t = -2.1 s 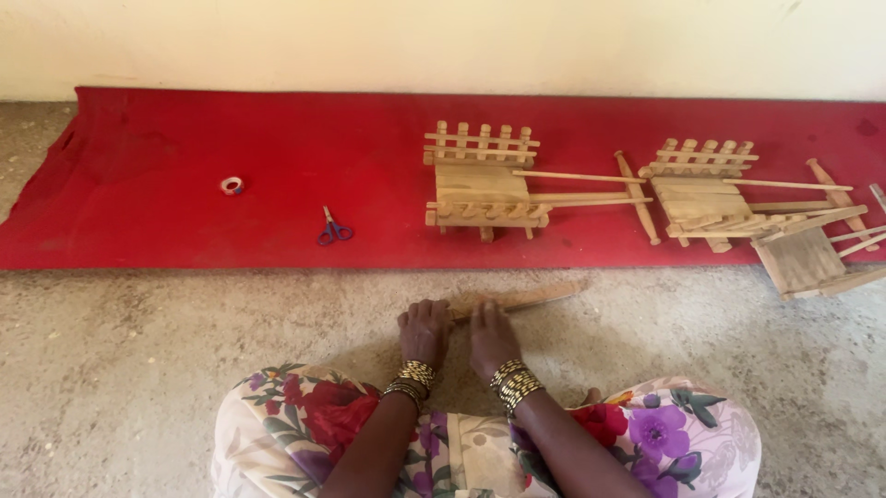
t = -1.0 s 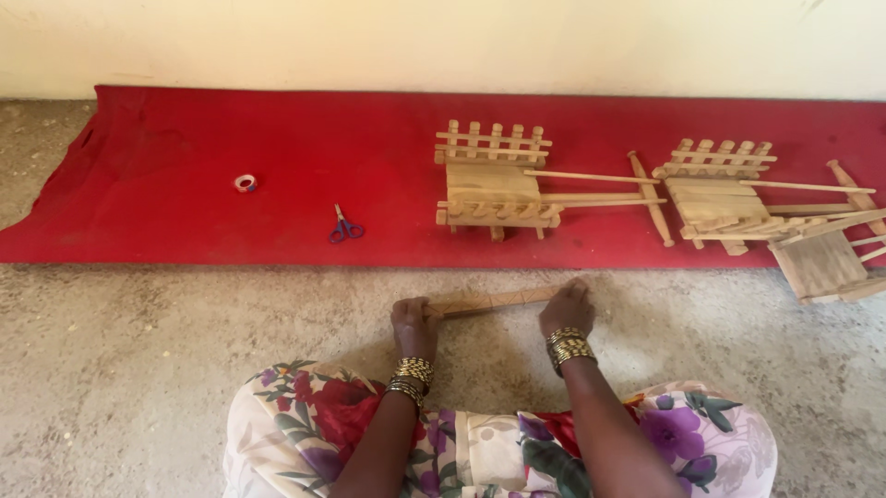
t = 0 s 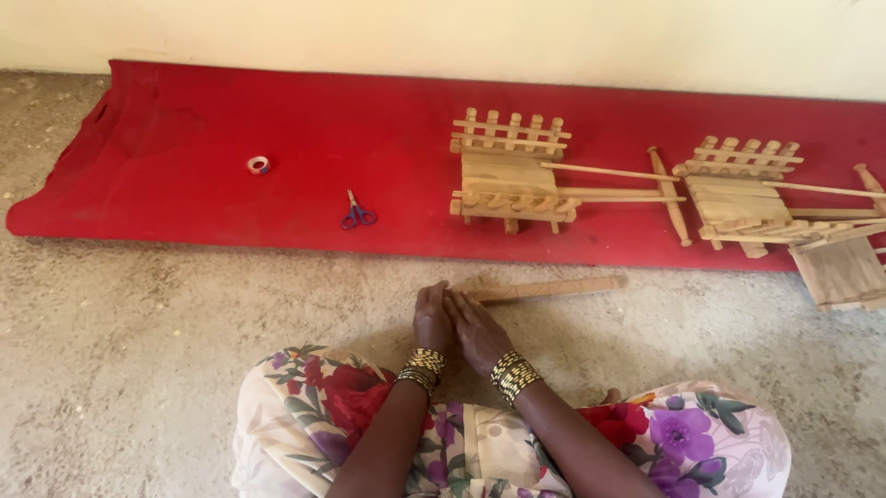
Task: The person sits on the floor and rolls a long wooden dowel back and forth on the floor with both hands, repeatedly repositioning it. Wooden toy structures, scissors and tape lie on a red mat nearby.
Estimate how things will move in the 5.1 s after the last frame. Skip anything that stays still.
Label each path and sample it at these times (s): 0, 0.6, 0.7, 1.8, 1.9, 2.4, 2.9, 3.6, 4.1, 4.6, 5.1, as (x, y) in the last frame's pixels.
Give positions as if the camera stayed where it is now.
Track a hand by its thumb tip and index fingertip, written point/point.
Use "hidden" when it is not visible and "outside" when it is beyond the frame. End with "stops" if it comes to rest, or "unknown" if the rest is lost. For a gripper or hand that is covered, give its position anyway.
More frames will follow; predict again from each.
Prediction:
left hand: (445, 300)/(444, 282) (448, 302)/(446, 286) (448, 300)/(449, 290) (470, 317)/(483, 292) (470, 317)/(482, 292) (471, 318)/(480, 292) (447, 311)/(454, 280) (465, 328)/(488, 299) (459, 324)/(472, 292) (466, 308)/(479, 287) (469, 312)/(479, 301)
right hand: (467, 327)/(448, 294) (515, 316)/(521, 283) (539, 304)/(550, 280) (574, 295)/(597, 272) (577, 296)/(600, 272) (515, 318)/(520, 279) (497, 326)/(486, 289) (509, 324)/(506, 289) (532, 304)/(552, 280) (509, 319)/(514, 282) (499, 322)/(506, 287)

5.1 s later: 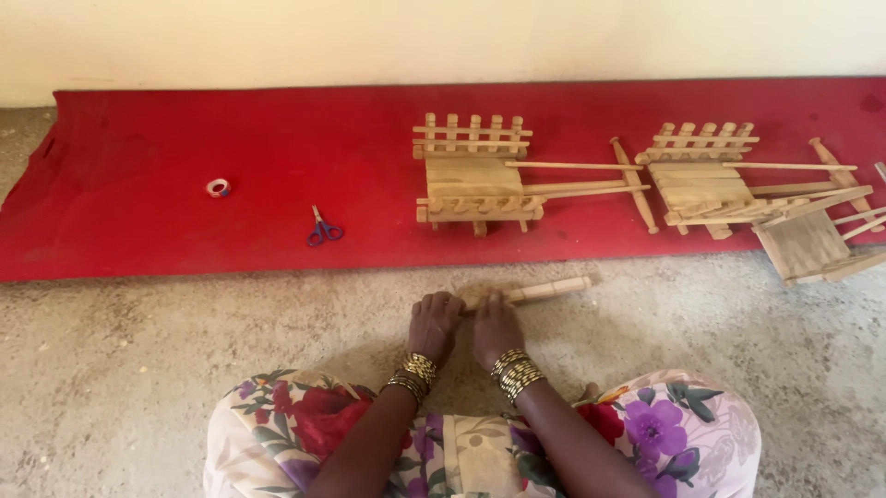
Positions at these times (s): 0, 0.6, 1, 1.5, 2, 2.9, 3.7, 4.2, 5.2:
left hand: (451, 317)/(460, 305) (445, 310)/(456, 297) (448, 310)/(454, 293) (441, 303)/(452, 291) (438, 312)/(449, 293) (437, 312)/(449, 294) (445, 311)/(437, 291) (427, 304)/(426, 286) (435, 307)/(441, 290)
right hand: (482, 325)/(486, 288) (517, 299)/(533, 280) (479, 339)/(461, 299) (504, 321)/(512, 289) (526, 296)/(538, 266) (502, 304)/(511, 276) (517, 309)/(518, 271) (453, 338)/(430, 302) (501, 314)/(500, 280)

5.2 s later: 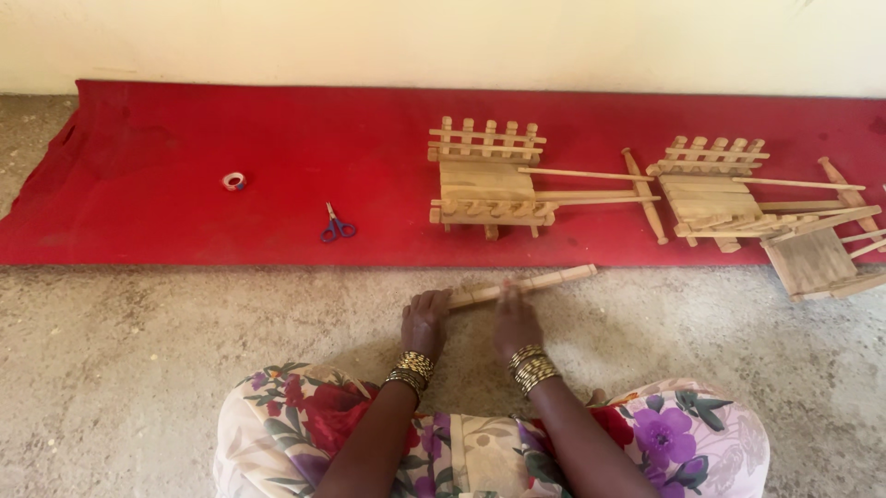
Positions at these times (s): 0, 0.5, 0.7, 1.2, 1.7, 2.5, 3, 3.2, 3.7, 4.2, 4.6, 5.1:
right hand: (506, 318)/(505, 284) (494, 326)/(484, 286) (514, 317)/(525, 282) (486, 332)/(476, 298) (508, 317)/(513, 288) (548, 300)/(564, 270) (472, 334)/(453, 299) (488, 323)/(479, 289) (554, 295)/(573, 269) (463, 339)/(440, 301) (482, 324)/(477, 293) (550, 303)/(564, 277)

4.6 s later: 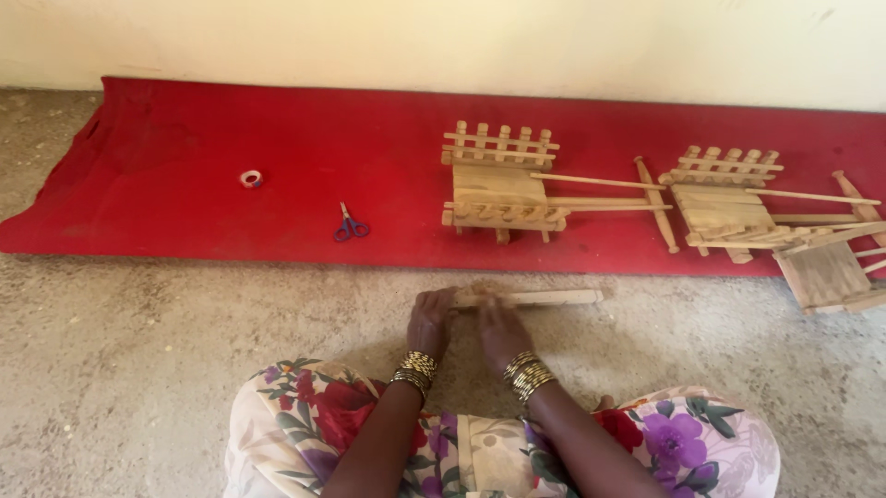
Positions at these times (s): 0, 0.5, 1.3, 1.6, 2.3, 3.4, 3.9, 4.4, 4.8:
long wooden dowel: (521, 297) (521, 301) (521, 303) (520, 304) (523, 304) (502, 304) (515, 302) stops
left hand: (449, 307)/(453, 289) (442, 307)/(451, 293) (455, 310)/(455, 300) (440, 315)/(437, 290) (467, 317)/(470, 302) (483, 333)/(491, 299) (437, 325)/(448, 290) (437, 315)/(436, 295) (451, 310)/(452, 299)
right hand: (489, 328)/(484, 296) (558, 308)/(572, 284) (522, 317)/(525, 290) (492, 343)/(475, 308) (515, 332)/(511, 300) (532, 314)/(554, 292) (506, 333)/(509, 294) (469, 343)/(451, 308) (529, 323)/(527, 298)

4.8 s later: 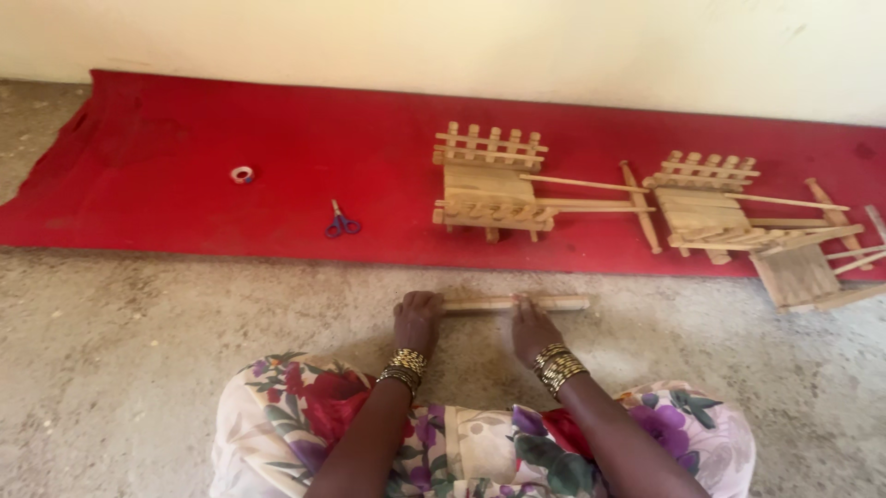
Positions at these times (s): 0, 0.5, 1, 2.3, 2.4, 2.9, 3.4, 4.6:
left hand: (440, 310)/(441, 299) (445, 329)/(442, 317) (443, 320)/(443, 308) (424, 315)/(427, 294) (422, 310)/(424, 293) (421, 318)/(428, 293) (443, 319)/(438, 306) (444, 318)/(439, 305)
right hand: (517, 323)/(515, 298) (499, 332)/(496, 301) (524, 321)/(527, 303) (465, 347)/(437, 312) (453, 348)/(430, 312) (497, 320)/(505, 301) (480, 342)/(473, 306) (491, 347)/(483, 307)

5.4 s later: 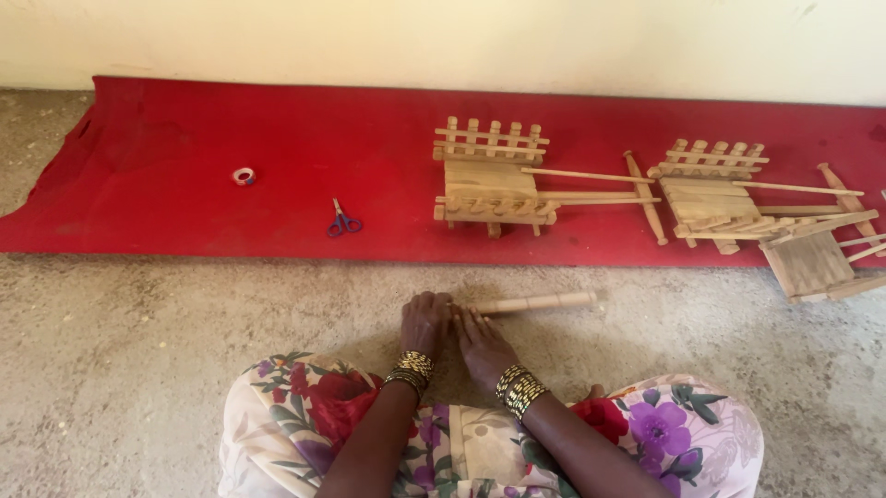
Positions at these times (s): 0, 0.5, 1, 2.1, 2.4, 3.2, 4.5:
long wooden dowel: (516, 304) (506, 289) (508, 289) (513, 291) (516, 293) (509, 288) (517, 294)
left hand: (448, 310)/(447, 300) (437, 318)/(432, 284) (440, 314)/(435, 280) (449, 315)/(460, 301) (449, 312)/(460, 302) (434, 307)/(431, 287) (439, 314)/(438, 289)
right hand: (474, 349)/(460, 314) (503, 323)/(489, 284) (475, 333)/(461, 298) (546, 300)/(561, 272) (568, 295)/(584, 266) (512, 319)/(517, 280) (474, 340)/(450, 310)

